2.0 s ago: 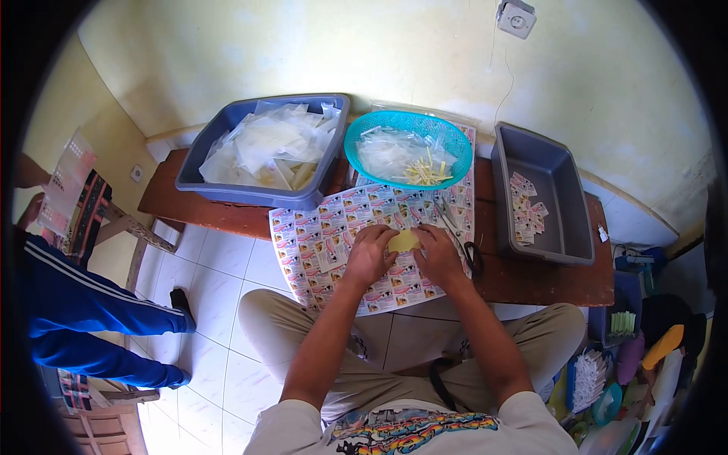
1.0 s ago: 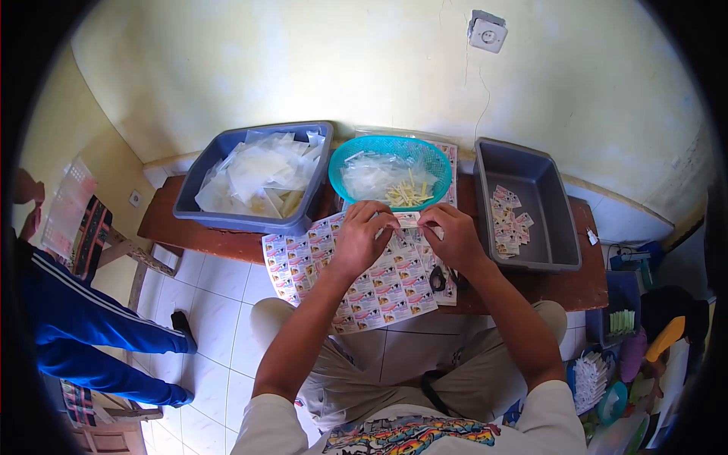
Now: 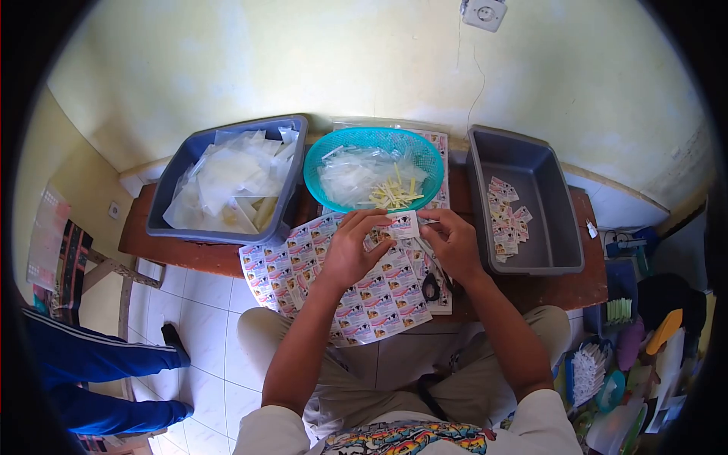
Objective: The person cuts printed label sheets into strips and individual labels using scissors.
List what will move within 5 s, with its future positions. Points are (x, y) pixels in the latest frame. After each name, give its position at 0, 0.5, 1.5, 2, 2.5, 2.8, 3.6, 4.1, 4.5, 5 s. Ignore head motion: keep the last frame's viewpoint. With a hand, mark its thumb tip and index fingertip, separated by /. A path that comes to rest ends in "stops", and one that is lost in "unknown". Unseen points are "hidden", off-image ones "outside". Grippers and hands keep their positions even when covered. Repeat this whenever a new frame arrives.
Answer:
small stack of printed labels: (400, 225) (400, 224) (404, 244) (405, 247) (401, 233) (391, 216) (389, 188) (392, 187) (391, 190) hidden
black-handled scissors: (429, 265) (429, 265) (433, 267) (430, 267) (434, 268) (442, 266) (420, 238) (417, 226) (417, 229) (418, 233)
left hand: (391, 244)/(388, 220) (395, 242)/(397, 206) (395, 261)/(397, 235) (399, 264)/(399, 238) (395, 250)/(393, 223) (387, 235)/(381, 208) (383, 204)/(383, 184) stops
right hand: (421, 230)/(420, 216) (417, 222)/(416, 209) (435, 270)/(436, 252) (434, 284)/(437, 255) (437, 296)/(442, 260) (445, 297)/(448, 258) (412, 261)/(416, 219) (412, 248)/(415, 208) stops

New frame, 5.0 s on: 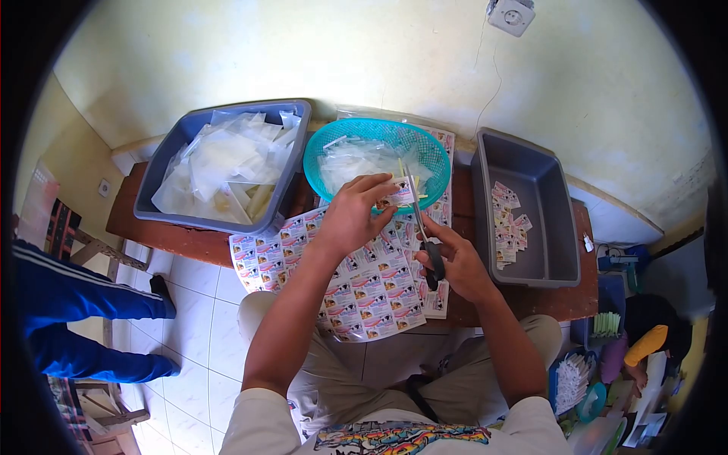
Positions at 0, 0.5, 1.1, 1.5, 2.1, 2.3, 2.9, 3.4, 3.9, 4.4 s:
small stack of printed labels: hidden hidden hidden (399, 195) (400, 197) (400, 197) (400, 198) (396, 200) (385, 213) (377, 229)
black-handled scissors: (424, 238) (422, 237) (423, 239) (423, 240) (423, 242) (423, 242) (423, 242) (424, 247) (425, 263) (419, 272)
right hand: (415, 258)/(421, 214) (414, 258)/(419, 216) (414, 259)/(419, 217) (415, 260)/(419, 219) (414, 263)/(419, 221) (414, 262)/(418, 220) (413, 262)/(419, 220) (415, 267)/(421, 225) (413, 285)/(421, 239) (410, 301)/(418, 256)

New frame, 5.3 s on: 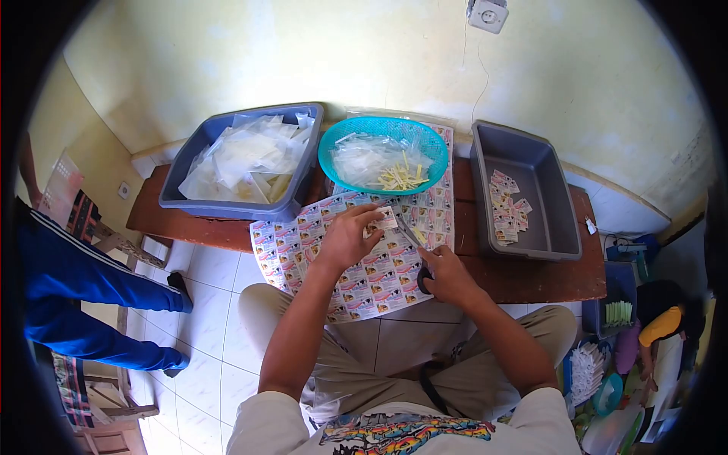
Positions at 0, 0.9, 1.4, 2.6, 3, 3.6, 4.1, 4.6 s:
small stack of printed labels: (384, 218) (386, 216) (390, 212) (399, 207) (401, 205) (405, 209) (405, 210) (399, 217)
left hand: (379, 233)/(379, 215) (381, 230)/(382, 212) (384, 227)/(385, 210) (391, 224)/(393, 187) (398, 225)/(392, 186) (397, 234)/(403, 196) (398, 234)/(401, 201) (394, 237)/(394, 209)
right hand: (426, 280)/(421, 247) (428, 275)/(421, 246) (430, 254)/(423, 228) (416, 208)/(412, 204) (412, 208)/(408, 202) (412, 210)/(412, 203) (414, 212)/(411, 204) (422, 220)/(419, 211)

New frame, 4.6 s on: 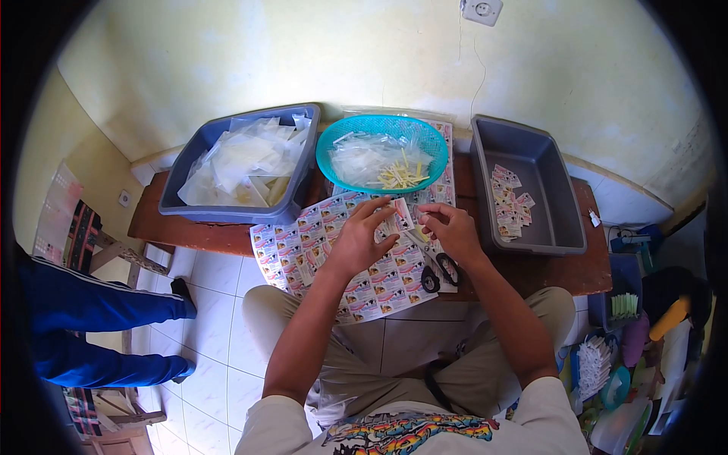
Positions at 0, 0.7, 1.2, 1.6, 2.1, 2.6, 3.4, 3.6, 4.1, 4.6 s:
small stack of printed labels: (399, 216) (397, 234) (397, 234) (396, 230) (399, 207) (397, 192) (393, 169) stops
black-handled scissors: (427, 255) (427, 255) (424, 252) (427, 251) (446, 237) (427, 216) (419, 204) stops
left hand: (395, 237)/(394, 208) (393, 253)/(391, 226) (394, 254)/(391, 227) (393, 251)/(390, 225) (394, 229)/(393, 200) unknown
right hand: (423, 218)/(420, 209) (429, 272)/(431, 245) (435, 270)/(428, 247) (431, 280)/(433, 246) (439, 267)/(449, 225) (415, 244)/(427, 201) (411, 223)/(417, 191) stops

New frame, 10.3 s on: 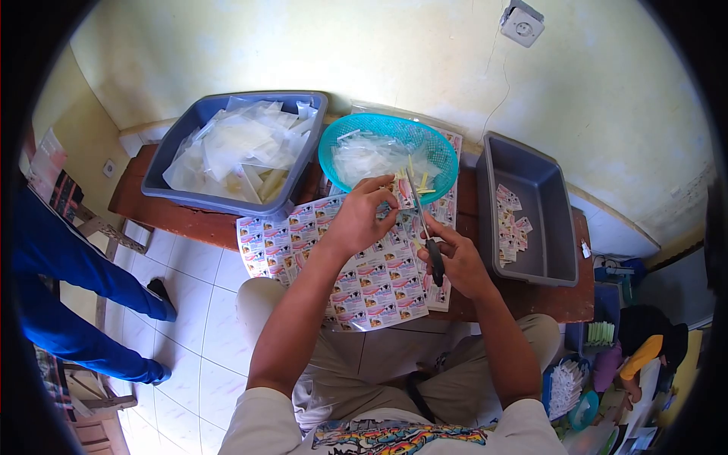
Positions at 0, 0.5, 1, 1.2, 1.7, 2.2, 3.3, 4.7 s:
small stack of printed labels: (404, 193) (390, 210) (382, 224) (381, 226) (381, 227) (381, 227) (393, 246) (398, 234)
black-handled scissors: (427, 234) (424, 254) (417, 262) (414, 263) (412, 262) (411, 262) (418, 278) (418, 278)
left hand: (394, 212)/(393, 205) (382, 228)/(381, 221) (374, 244)/(372, 235) (372, 245)/(371, 235) (372, 246)/(373, 235) (373, 246)/(372, 235) (372, 269)/(386, 258) (390, 252)/(395, 217)
right hand: (417, 255)/(424, 215) (415, 279)/(420, 236) (417, 296)/(417, 257) (420, 294)/(414, 258) (420, 295)/(414, 261) (420, 296)/(414, 262) (404, 241)/(402, 231) (411, 235)/(413, 228)

